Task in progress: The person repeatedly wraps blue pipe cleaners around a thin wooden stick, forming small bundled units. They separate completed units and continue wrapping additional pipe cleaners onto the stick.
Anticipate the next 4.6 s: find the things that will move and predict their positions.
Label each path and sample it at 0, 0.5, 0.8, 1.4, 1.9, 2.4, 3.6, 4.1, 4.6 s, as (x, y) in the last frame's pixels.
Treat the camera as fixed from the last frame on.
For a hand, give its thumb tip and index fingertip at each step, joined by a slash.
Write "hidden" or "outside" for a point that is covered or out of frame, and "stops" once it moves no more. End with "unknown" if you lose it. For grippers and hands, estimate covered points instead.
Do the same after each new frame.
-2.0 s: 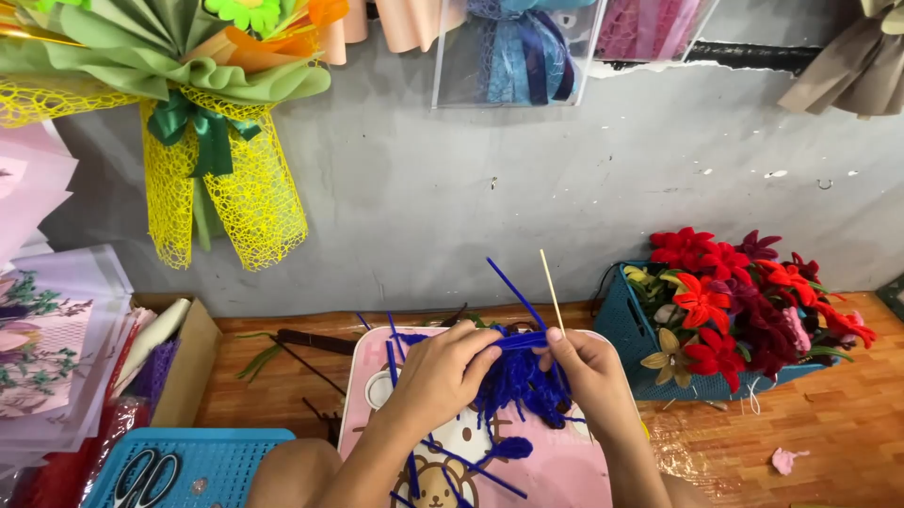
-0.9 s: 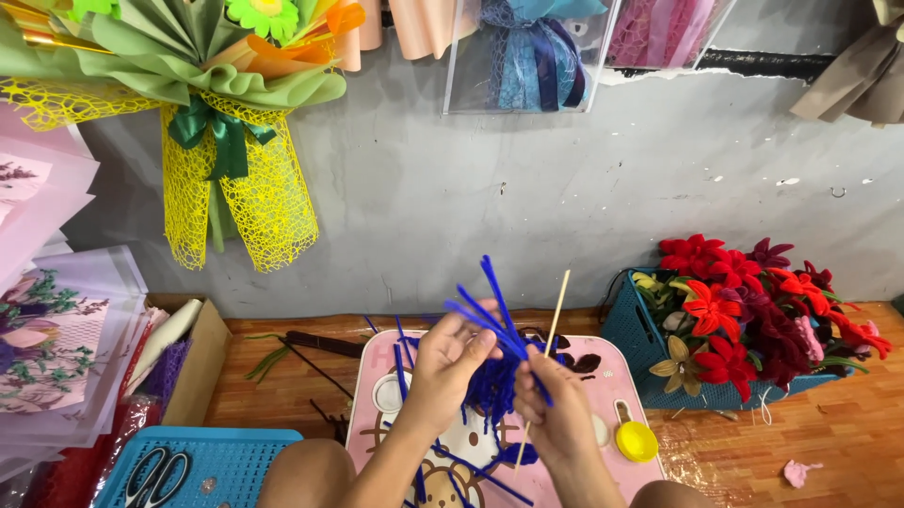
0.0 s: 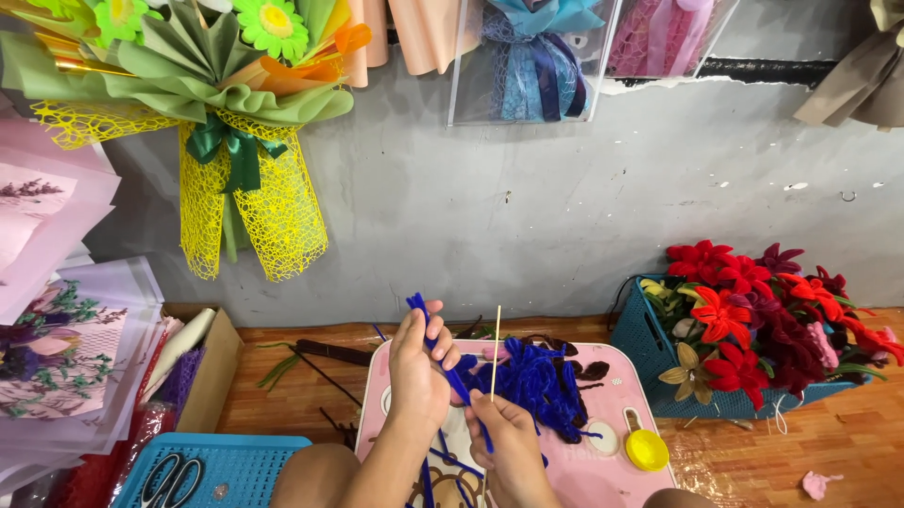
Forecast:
thin wooden stick: (493, 384) (546, 347) (555, 335) (555, 351) (561, 339) (498, 373) (547, 362) (547, 364) (507, 354)
bundle of blue pipe cleaners: (449, 367) (517, 349) (529, 355) (523, 357) (525, 350) (491, 363) (539, 377) (530, 372) (499, 354)
left hand: (421, 310)/(439, 307) (510, 351)/(520, 366) (523, 362)/(519, 387) (522, 368)/(507, 391) (509, 347)/(510, 371) (473, 330)/(486, 345) (543, 405)/(527, 410) (540, 400)/(521, 426) (495, 346)/(499, 323)
right hand: (472, 393)/(468, 416) (522, 370)/(527, 401) (545, 353)/(535, 386) (528, 375)/(526, 353) (539, 352)/(524, 358) (487, 380)/(494, 373) (555, 398)/(557, 408) (544, 381)/(559, 411) (494, 396)/(491, 377)

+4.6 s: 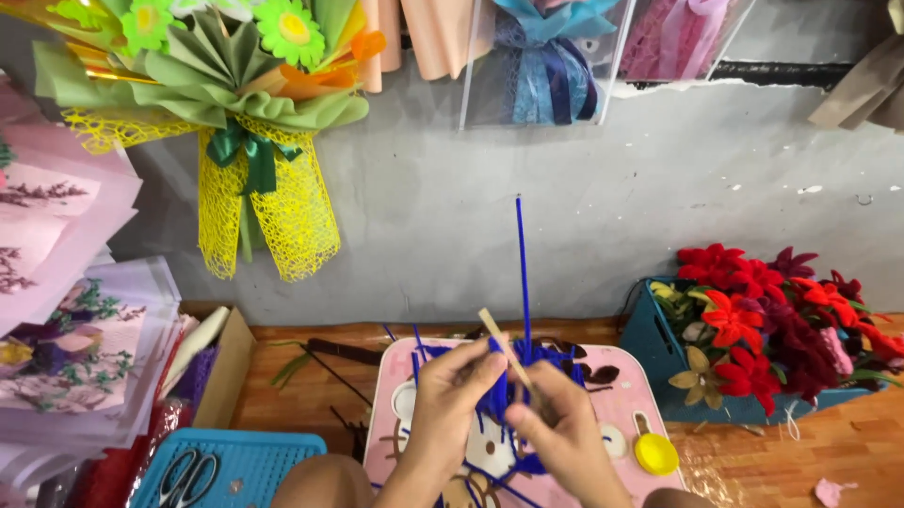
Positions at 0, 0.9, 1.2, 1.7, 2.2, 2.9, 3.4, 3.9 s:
thin wooden stick: (517, 367) (511, 399) (508, 389) (541, 366) (533, 366) (631, 377) (639, 368) (625, 372)
bundle of blue pipe cleaners: (508, 367) (483, 342) (488, 348) (509, 361) (505, 381) (522, 379) (526, 389) (549, 410)
left hand: (504, 358)/(509, 335) (464, 337)/(467, 355) (475, 344)/(464, 342) (511, 368)/(506, 366) (514, 372)/(526, 357) (501, 370)/(510, 385) (520, 411)/(517, 426) (530, 440)/(521, 448)
right hand: (504, 409)/(501, 389) (500, 410)/(491, 405) (495, 409)/(483, 410) (525, 390)/(513, 387) (530, 392)/(518, 398) (596, 374)/(576, 368) (583, 382)/(585, 358) (573, 388)/(567, 364)

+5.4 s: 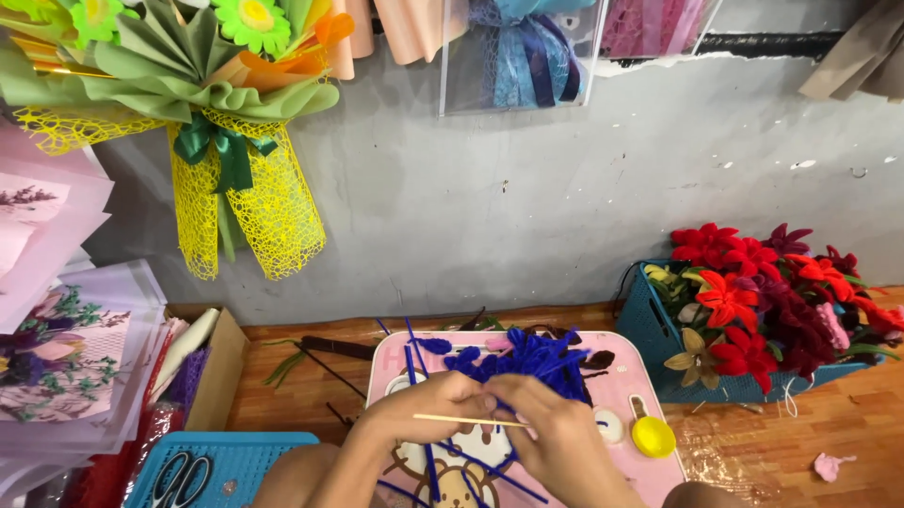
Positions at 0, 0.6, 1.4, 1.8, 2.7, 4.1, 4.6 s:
thin wooden stick: (487, 422) (497, 325) (531, 343) (542, 361) (567, 340) (548, 309) (513, 312)
bundle of blue pipe cleaners: (501, 409) (515, 369) (517, 370) (530, 383) (518, 336) (477, 316) (495, 321)
left hand: (499, 402)/(483, 429) (505, 369)/(497, 376) (525, 368)/(519, 376) (531, 374)/(499, 395) (512, 341)/(511, 343) (454, 299)/(460, 305) (484, 304)/(486, 309)
right hand: (510, 417)/(487, 386) (530, 369)/(549, 382) (541, 374)/(552, 392) (532, 387)/(553, 400) (559, 334)/(545, 322) (562, 329)/(545, 355) (547, 355)/(526, 354)

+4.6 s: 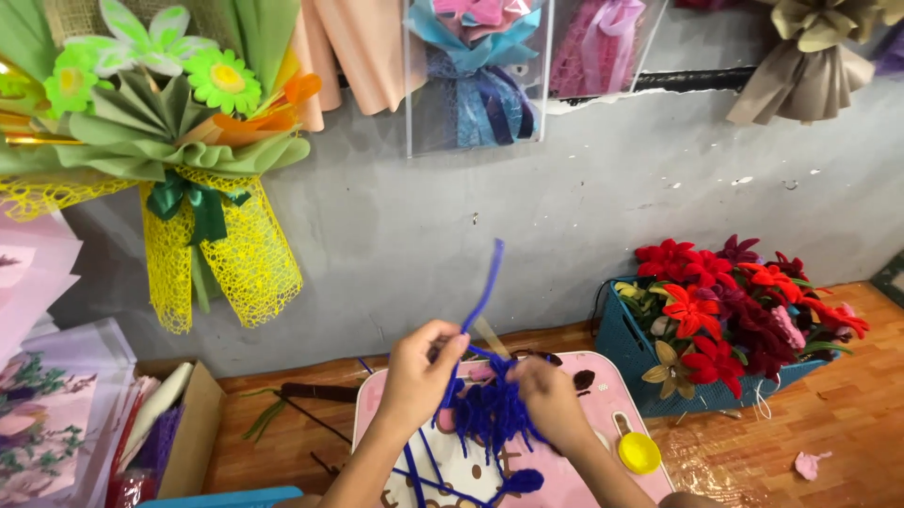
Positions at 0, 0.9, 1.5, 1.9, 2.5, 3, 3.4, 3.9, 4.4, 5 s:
thin wooden stick: (494, 343) (514, 331) (529, 322) (501, 330) (489, 346) (486, 343) hidden hidden hidden hidden
bundle of blue pipe cleaners: (477, 353) (516, 370) (497, 343) (511, 349) (479, 357) (483, 357) (504, 368) (509, 414) (492, 367) (477, 368)
left hand: (465, 337)/(467, 342) (512, 375)/(513, 378) (477, 338)/(479, 336) (496, 359)/(497, 358) (473, 344)/(477, 344) (469, 342)/(474, 345) (489, 364)/(490, 374) (489, 406)/(484, 413) (478, 342)/(478, 341) (463, 338)/(473, 342)
right hand: (530, 383)/(510, 383) (539, 398)/(521, 404) (554, 358)/(543, 375) (543, 372)/(534, 392) (531, 382)/(534, 407) (523, 382)/(520, 405) (522, 384)/(519, 401) (537, 417)/(555, 438) (507, 389)/(507, 398) (493, 399)/(496, 404)

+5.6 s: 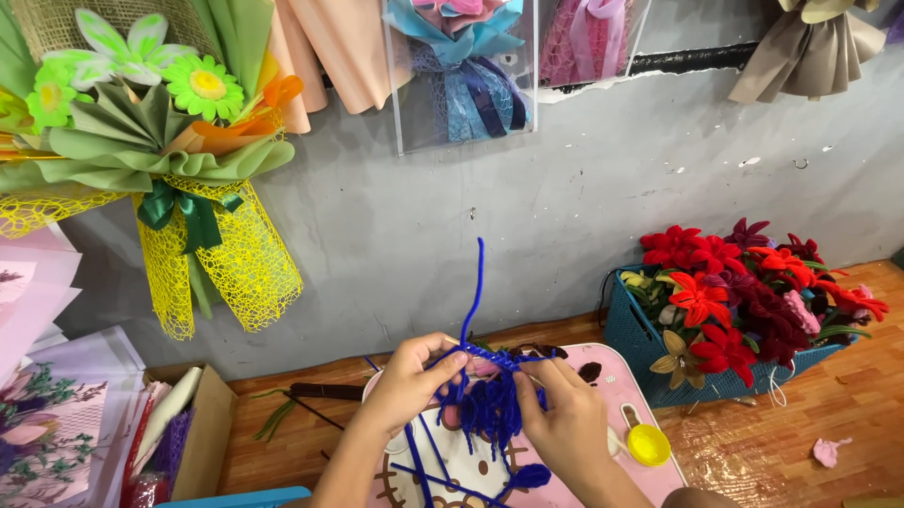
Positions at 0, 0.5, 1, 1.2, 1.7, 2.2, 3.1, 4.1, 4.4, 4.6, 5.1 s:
thin wooden stick: hidden hidden (484, 369) (487, 374) (491, 361) (493, 370) (502, 426) (512, 365) (495, 424) (502, 354) (494, 362)
bundle of blue pipe cleaners: (489, 357) (487, 361) (503, 383) (504, 392) (507, 389) (499, 384) (522, 436) (520, 398) (516, 437) (512, 382) (510, 383)
left hand: (465, 356)/(466, 366) (460, 346)/(463, 348) (503, 383)/(498, 391) (508, 390)/(506, 397) (507, 378)/(508, 389) (488, 374)/(500, 363) (513, 407)/(509, 404) (505, 395)/(504, 389) (504, 408)/(500, 405) (506, 377)/(502, 380) (497, 375)/(498, 381)
right hand: (521, 375)/(521, 373) (513, 383)/(513, 383) (509, 392)/(509, 399) (507, 397)/(513, 412) (521, 381)/(516, 396) (503, 383)/(495, 376) (517, 440)/(556, 447) (529, 388)/(514, 408) (520, 445)/(565, 449) (524, 381)/(519, 395) (521, 384)/(535, 408)

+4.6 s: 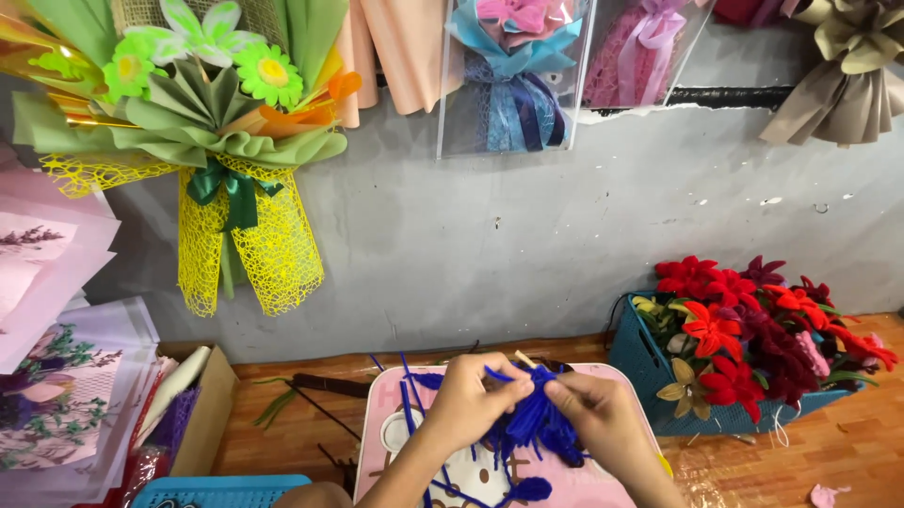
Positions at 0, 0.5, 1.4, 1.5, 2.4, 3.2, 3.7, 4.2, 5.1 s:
bundle of blue pipe cleaners: (537, 389) (532, 391) (544, 411) (539, 440) (551, 389) (571, 453) (522, 388) stops
left hand: (533, 383)/(528, 386) (521, 382)/(521, 388) (539, 396)/(548, 386) (533, 394)/(531, 394) (533, 380)/(526, 387) (538, 426)/(523, 430) (500, 360)/(504, 373) (492, 350)/(497, 354) (504, 356)/(511, 365)
right hand: (548, 389)/(541, 403) (542, 393)/(555, 417) (550, 398)/(578, 429) (542, 427)/(582, 447) (570, 386)/(591, 419) (579, 459)/(626, 463) (532, 392)/(521, 406) (536, 395)/(539, 371) (544, 398)/(542, 398)

